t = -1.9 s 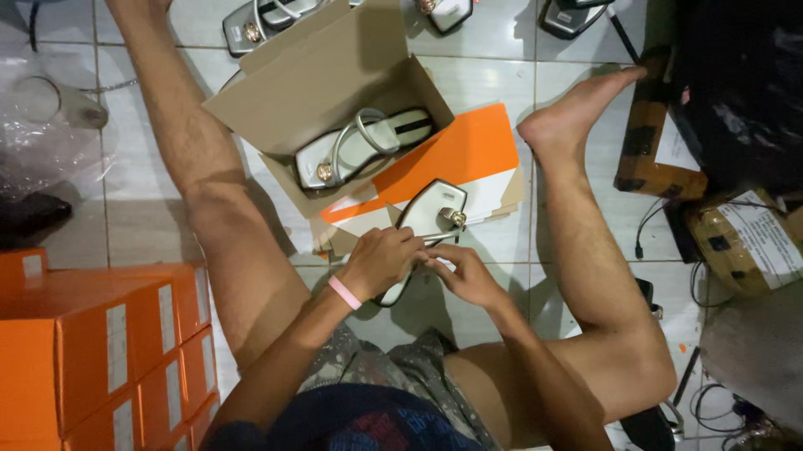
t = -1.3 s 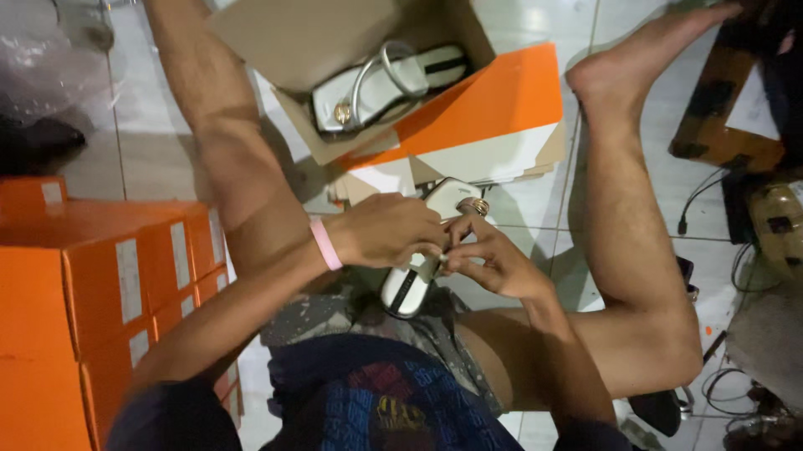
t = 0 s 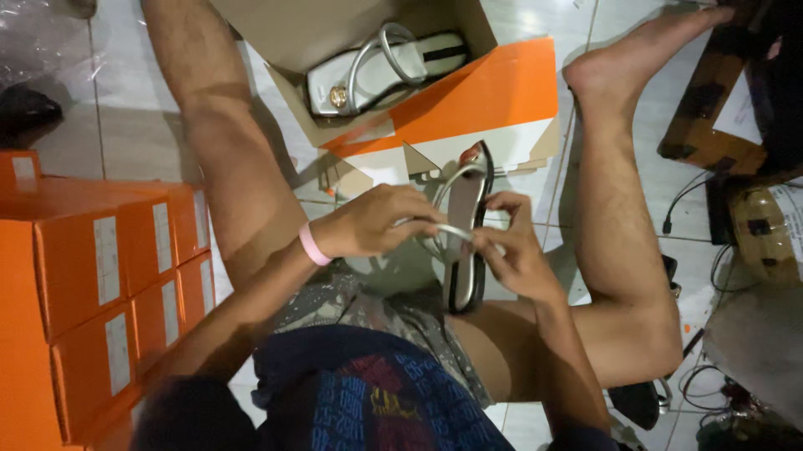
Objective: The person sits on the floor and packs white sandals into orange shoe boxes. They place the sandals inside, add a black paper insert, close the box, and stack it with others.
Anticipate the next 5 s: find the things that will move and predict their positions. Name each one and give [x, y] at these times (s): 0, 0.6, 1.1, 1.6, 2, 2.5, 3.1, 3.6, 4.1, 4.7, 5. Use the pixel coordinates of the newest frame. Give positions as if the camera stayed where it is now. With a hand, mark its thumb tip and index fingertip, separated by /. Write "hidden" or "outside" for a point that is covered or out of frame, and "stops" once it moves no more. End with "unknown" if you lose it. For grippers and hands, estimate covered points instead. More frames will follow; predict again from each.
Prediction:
white strappy sandal with gold ornament: [467, 228] [450, 213] [473, 178] [465, 167] [470, 167] [466, 171] [470, 165] [471, 164] [472, 165] [467, 168] [477, 179]
left hand: [431, 233]/[438, 230] [431, 237]/[434, 232] [459, 209]/[478, 205] [443, 214]/[446, 201] [445, 210]/[445, 203] [427, 194]/[427, 188] [449, 216]/[453, 198] [446, 206]/[449, 206] [457, 204]/[457, 195] [445, 235]/[413, 196] [439, 235]/[431, 203]
right hand: [473, 244]/[471, 243] [460, 247]/[456, 239] [526, 205]/[513, 188] [473, 223]/[473, 199] [475, 220]/[473, 211] [474, 207]/[475, 197] [468, 213]/[469, 200] [466, 219]/[466, 206] [464, 219]/[464, 207] [492, 219]/[495, 194] [544, 164]/[540, 157]

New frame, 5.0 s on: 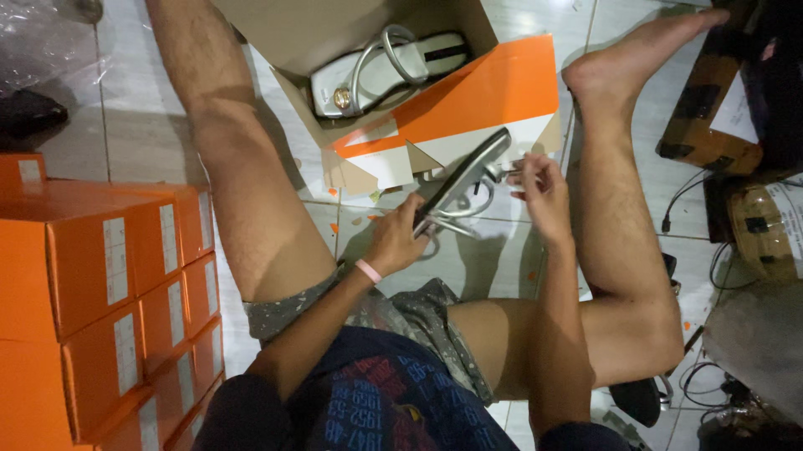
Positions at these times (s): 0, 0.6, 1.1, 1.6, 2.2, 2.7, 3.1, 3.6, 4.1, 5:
white strappy sandal with gold ornament: [462, 182] [399, 25] [385, 31] [435, 103] [435, 103] [435, 103] [435, 103] [435, 103] hidden hidden
orange cardboard shoe box: [380, 63] [380, 63] [380, 63] [400, 56] [447, 97] [451, 100] [451, 91] [444, 89] [457, 97] [447, 102]
left hand: [429, 235]/[421, 205] [333, 84]/[340, 49] [344, 97]/[341, 39] [311, 97]/[277, 48] [369, 121]/[362, 72] [387, 119]/[362, 63] [390, 117]/[366, 64] [391, 109]/[368, 52] [382, 111]/[338, 63] [409, 166]/[416, 147]
right hand: [523, 166]/[520, 159] outside [442, 15]/outside [503, 96]/[481, 43] [513, 153]/[524, 83] [497, 134]/[528, 87] [448, 145]/[444, 136] [460, 8]/outside [457, 114]/[433, 58] [466, 168]/[452, 148]

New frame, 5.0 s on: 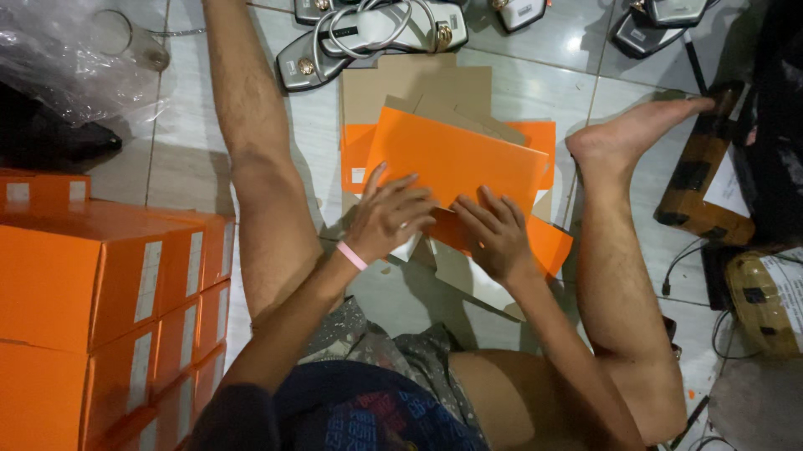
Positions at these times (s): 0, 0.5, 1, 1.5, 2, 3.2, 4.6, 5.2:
orange cardboard shoe box: [458, 169] [455, 166] [452, 168] [441, 173] [316, 207] [21, 304] stops
orange cardboard shoe box: [470, 251] [470, 251] [470, 251] [470, 251] [470, 251] [470, 169] [448, 175] [470, 151]
left hand: [423, 218]/[430, 203] [440, 202]/[429, 202] [446, 202]/[451, 188] [460, 228]/[465, 223] [364, 189]/[294, 180] [383, 246]/[403, 214] [391, 187]/[343, 144] [417, 158]/[419, 133]
right hand: [471, 223]/[460, 206] [464, 206]/[474, 203] [468, 198]/[461, 187] [465, 194]/[459, 152] [376, 228]/[379, 154] [474, 236]/[451, 218] [479, 180]/[498, 184] [554, 142]/[566, 122]

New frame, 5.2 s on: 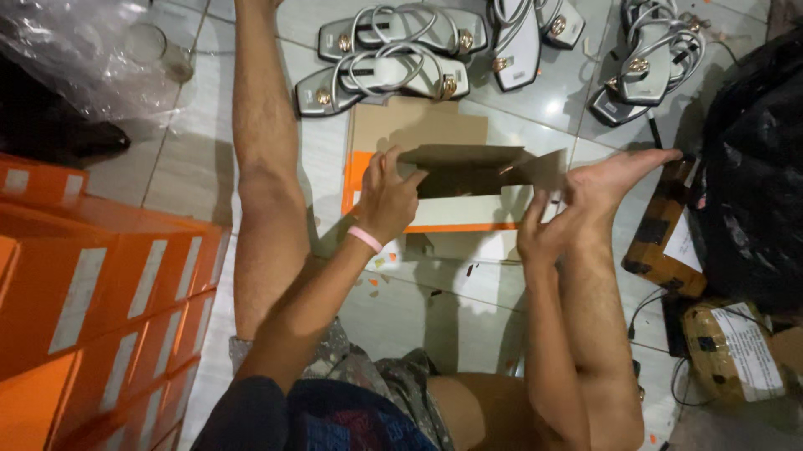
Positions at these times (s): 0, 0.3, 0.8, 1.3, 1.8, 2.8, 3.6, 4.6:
orange cardboard shoe box: [467, 190] [445, 191] [446, 205] [457, 217] [613, 304] [476, 208] stops
white strappy sandal with gold ornament: outside outside outside outside outside outside outside [407, 171]
white strappy sandal with gold ornament: [516, 43] [516, 43] [516, 43] [516, 43] [516, 43] [516, 43] [510, 32] [484, 273]
left hand: [418, 191]/[422, 170] [429, 209]/[412, 183] [430, 215]/[419, 192] [351, 150]/[386, 152] [555, 221]/[509, 199] [437, 62]/[406, 38] [501, 14]/outside [490, 281]/[490, 208]
right hand: [541, 189]/[552, 174] [504, 210]/[502, 193] [494, 211]/[519, 165] [531, 215]/[535, 219] [613, 354]/[633, 366] [526, 240]/[528, 225] [720, 142]/[646, 139] [502, 295]/[508, 258]

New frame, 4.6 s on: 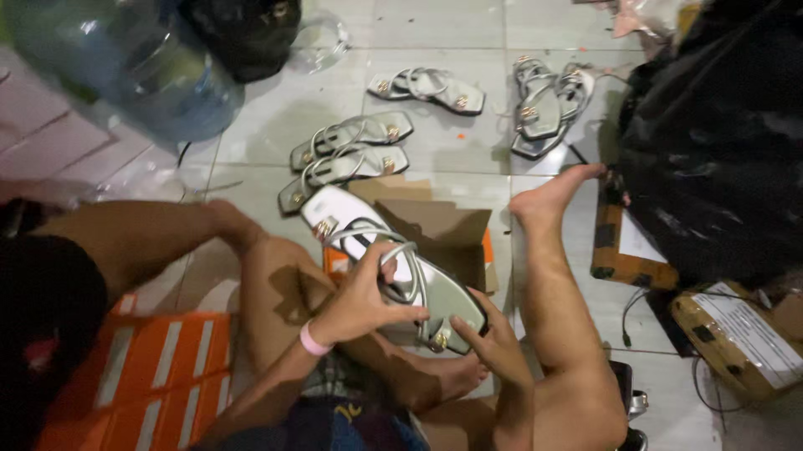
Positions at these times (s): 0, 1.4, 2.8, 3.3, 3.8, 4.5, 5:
white strappy sandal with gold ornament: [358, 238] [284, 249] [338, 316] [350, 326] [348, 322] [349, 326] [362, 339]
white strappy sandal with gold ornament: [433, 304] [374, 323] [328, 312] stops
left hand: [416, 303]/[399, 246] [261, 257]/[301, 236] [333, 337]/[331, 321] [350, 355]/[358, 349] [352, 370]/[357, 371] [344, 371]/[350, 364] [331, 361]/[332, 365]
right hand: [459, 321]/[462, 290] [416, 351]/[421, 329] [382, 341]/[385, 327] [388, 366]/[385, 362] [366, 380]/[366, 376] [365, 386]/[368, 390] [377, 393]/[381, 397]

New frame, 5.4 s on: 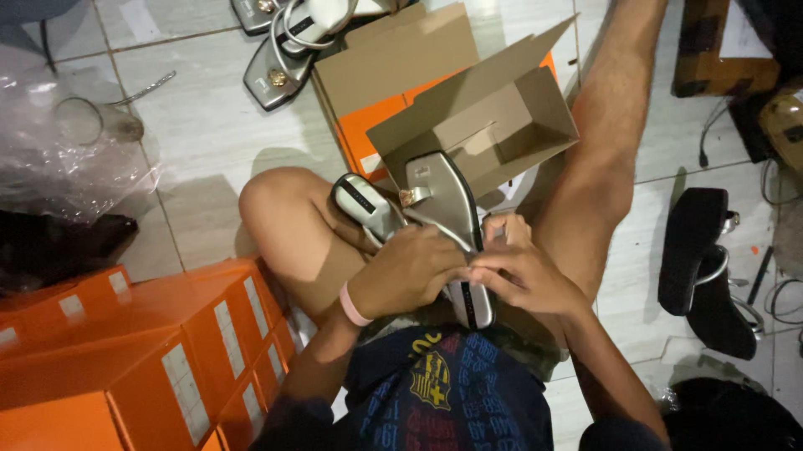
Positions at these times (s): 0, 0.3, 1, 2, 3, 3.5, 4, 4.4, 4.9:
white strappy sandal with gold ornament: [452, 238] [466, 245] [475, 253] [486, 250] [459, 252] [466, 245] [467, 251] [479, 263] [476, 260]
left hand: [461, 277]/[460, 269] [452, 270]/[453, 266] [463, 288]/[462, 280] [482, 305]/[480, 301] [445, 291]/[444, 280] [457, 301]/[451, 291] [470, 303]/[462, 279] [451, 293]/[451, 282] [487, 302]/[478, 289]
right hand: [473, 282]/[474, 279] [490, 285]/[487, 279] [495, 303]/[495, 292] [514, 314]/[520, 316] [499, 307]/[491, 308] [476, 310]/[473, 297] [471, 302]/[471, 290] [482, 313]/[487, 308] [480, 305]/[480, 301]

